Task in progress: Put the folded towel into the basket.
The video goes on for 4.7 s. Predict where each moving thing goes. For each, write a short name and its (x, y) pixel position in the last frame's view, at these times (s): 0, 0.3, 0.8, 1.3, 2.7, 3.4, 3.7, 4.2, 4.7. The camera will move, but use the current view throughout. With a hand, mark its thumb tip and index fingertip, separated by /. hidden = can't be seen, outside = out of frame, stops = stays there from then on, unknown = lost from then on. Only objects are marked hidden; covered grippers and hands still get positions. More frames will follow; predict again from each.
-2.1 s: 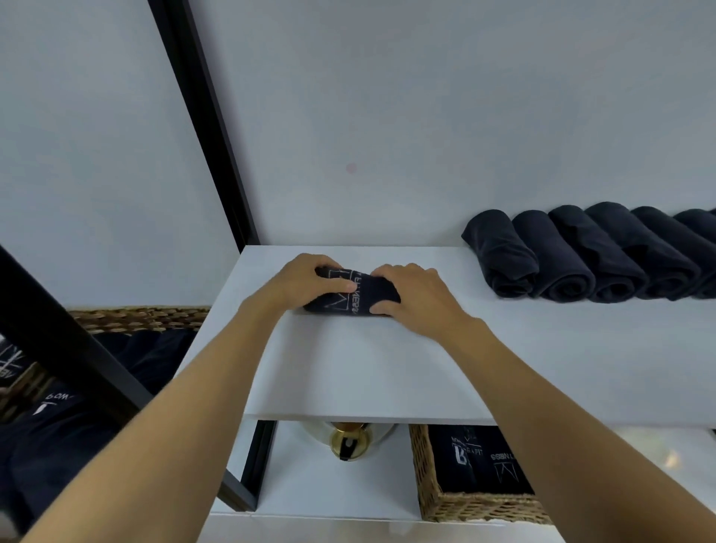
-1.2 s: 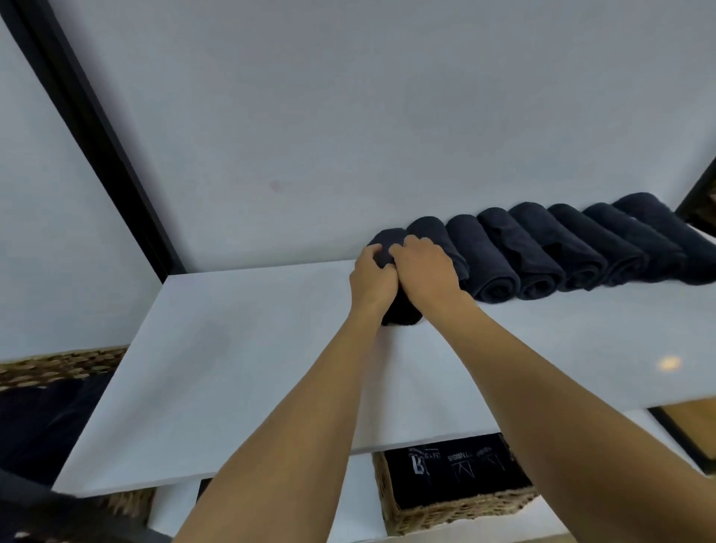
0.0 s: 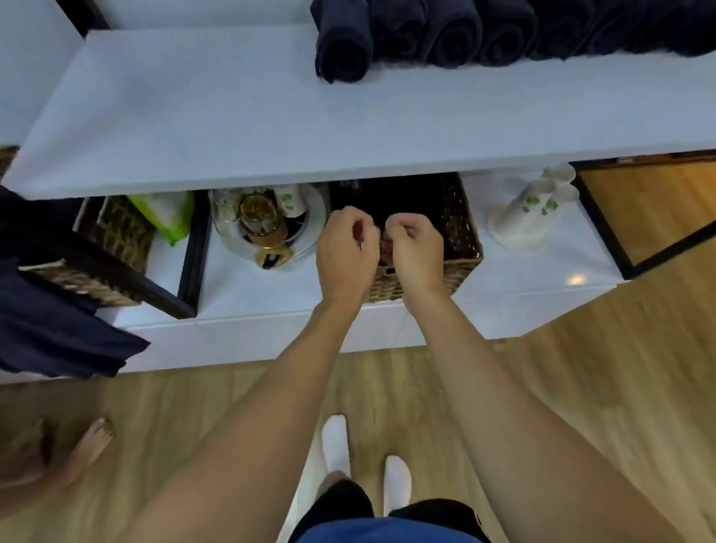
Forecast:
rolled navy towel with logo: (342, 36) (342, 36) (342, 36) (342, 36) (342, 36) (342, 36) (342, 36) (342, 36) (346, 12)
wicker basket of rolled towels: (405, 233) (401, 230) (403, 241) (401, 266) outside (73, 73) (69, 27) outside outside
left hand: (365, 220)/(369, 223) (356, 260)/(335, 253) (344, 289)/(343, 279) (331, 337)/(336, 328) unknown
right hand: (391, 224)/(387, 220) (406, 269)/(412, 276) (419, 287)/(422, 284) (470, 299)/(474, 292) (500, 457)/(482, 453) outside outside outside outside/(359, 16)

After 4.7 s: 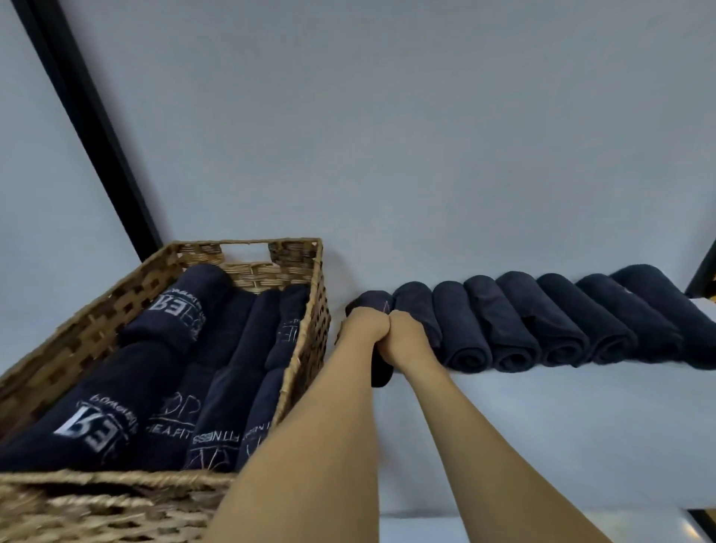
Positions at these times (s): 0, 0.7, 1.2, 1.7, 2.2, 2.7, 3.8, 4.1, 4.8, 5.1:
rolled navy towel with logo: (373, 336) (279, 220) (220, 302) stops
rolled navy towel: (418, 313) (418, 313) (418, 313) (418, 313) (412, 321) (284, 224) (267, 302) stops
rolled navy towel: (461, 327) (461, 327) (461, 327) (461, 327) (461, 327) (461, 327) (451, 337) (448, 329) (154, 337) (140, 383)
left hand: (374, 321)/(367, 326) (301, 189)/(312, 206) (214, 305)/(218, 315) (355, 224)/(349, 223) (411, 309)/(411, 314) (275, 195)/(293, 202) (439, 289)/(433, 298) (456, 320)/(455, 332) (191, 294)/(174, 310) (140, 383)/(141, 372)
right hand: (389, 328)/(383, 339) (308, 195)/(311, 207) (229, 308)/(233, 305) (365, 251)/(363, 248) (431, 306)/(420, 321) (305, 193)/(299, 193) (445, 294)/(443, 292) (463, 320)/(457, 330) (123, 314)/(183, 282) (83, 420)/(158, 379)

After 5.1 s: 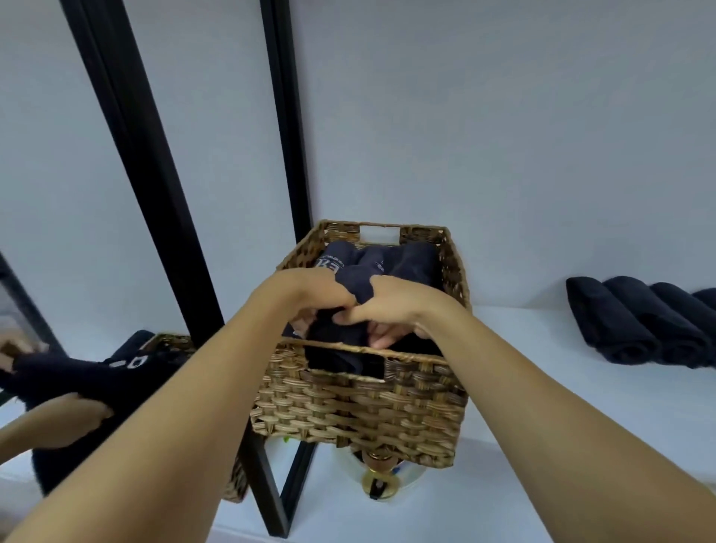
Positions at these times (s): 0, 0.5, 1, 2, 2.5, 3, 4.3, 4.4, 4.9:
rolled navy towel: (348, 308) (355, 316) (363, 321) stops
rolled navy towel: (611, 320) (611, 320) (611, 320) (576, 299) (417, 280) (412, 336) (416, 322) stops
rolled navy towel: (658, 320) (658, 320) (658, 320) (658, 320) (658, 320) (658, 320) (629, 315) (606, 284) (432, 241)
left hand: (347, 308)/(334, 305) (370, 344)/(340, 328) (402, 275)/(400, 255) (597, 277)/(585, 282) (422, 244)/(428, 251) (416, 337)/(416, 335) (639, 305)/(636, 312) (620, 271)/(615, 278) (439, 229)/(438, 237)
right hand: (329, 321)/(353, 309) (380, 304)/(384, 314) (403, 282)/(399, 280) (595, 276)/(589, 286) (426, 235)/(436, 244) (416, 324)/(426, 332) (632, 304)/(636, 310) (609, 267)/(608, 277) (438, 221)/(437, 228)

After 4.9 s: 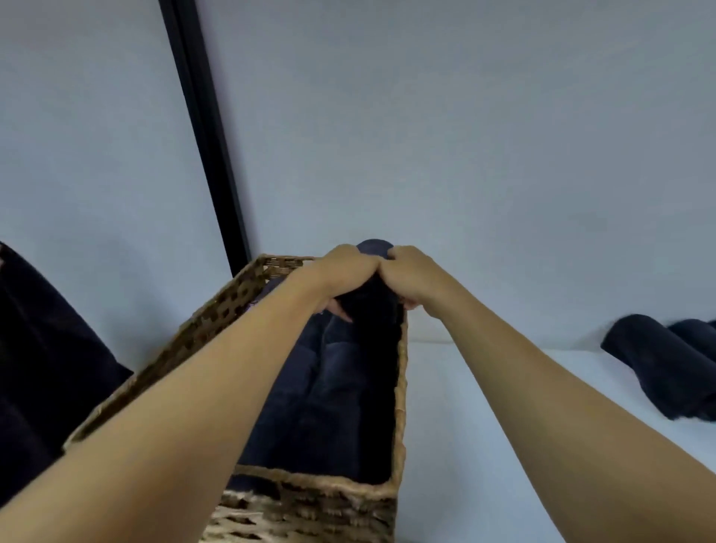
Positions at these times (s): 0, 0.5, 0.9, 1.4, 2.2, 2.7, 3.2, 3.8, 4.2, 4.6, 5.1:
rolled navy towel: (370, 286) (375, 296) (375, 296) (375, 296) (375, 296) (359, 302) (370, 309) (354, 319) stops
rolled navy towel: (662, 364) (662, 364) (663, 379) (624, 351) (306, 280) (319, 296) (316, 291) (305, 284) stops
rolled navy towel: (697, 339) (697, 339) (697, 339) (697, 339) (697, 339) (697, 339) (697, 339) (697, 339) (705, 362) (676, 376) (444, 243)
left hand: (374, 274)/(377, 280) (412, 245)/(407, 234) (652, 315)/(647, 328) (658, 335)/(630, 338) (314, 257)/(309, 259) (336, 277)/(328, 269) (358, 285)/(361, 272) (580, 267)/(575, 261) outside/(705, 352) (699, 336)/(665, 354) (475, 199)/(457, 210)
right hand: (375, 262)/(378, 269) (408, 271)/(405, 274) (651, 326)/(647, 318) (654, 341)/(654, 343) (318, 279)/(310, 283) (352, 272)/(356, 253) (369, 269)/(369, 273) (573, 279)/(563, 267) outside (675, 359)/(675, 370) (453, 221)/(438, 219)

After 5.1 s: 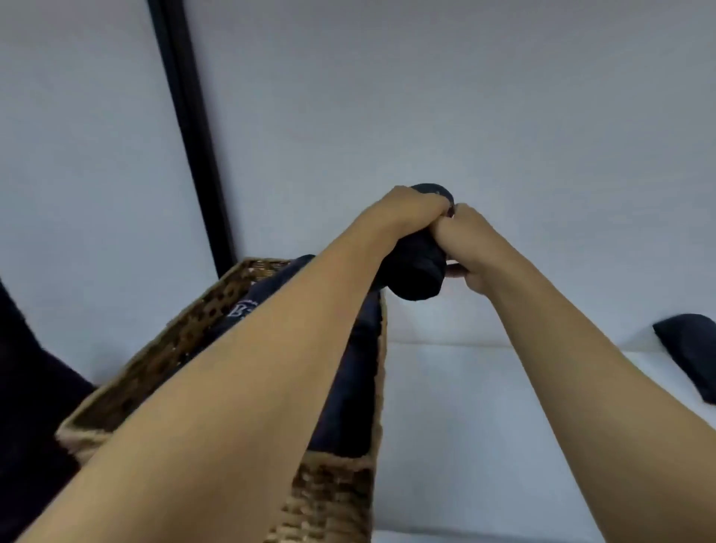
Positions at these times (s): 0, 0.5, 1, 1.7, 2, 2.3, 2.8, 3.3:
rolled navy towel: (417, 246) (230, 378) (270, 393) stops
rolled navy towel: (690, 352) (690, 352) (690, 352) outside outside (643, 347) (400, 263) (315, 390)
left hand: (445, 207)/(430, 217) (238, 321)/(260, 329) (324, 283)/(324, 292) outside outside/(704, 363) (655, 326)/(612, 331) (430, 233)/(411, 245) (336, 357)/(336, 367)
right hand: (425, 226)/(412, 224) (228, 336)/(247, 326) (311, 318)/(304, 310) outside outside (644, 363)/(633, 363) (396, 271)/(392, 266) (317, 315)/(325, 335)

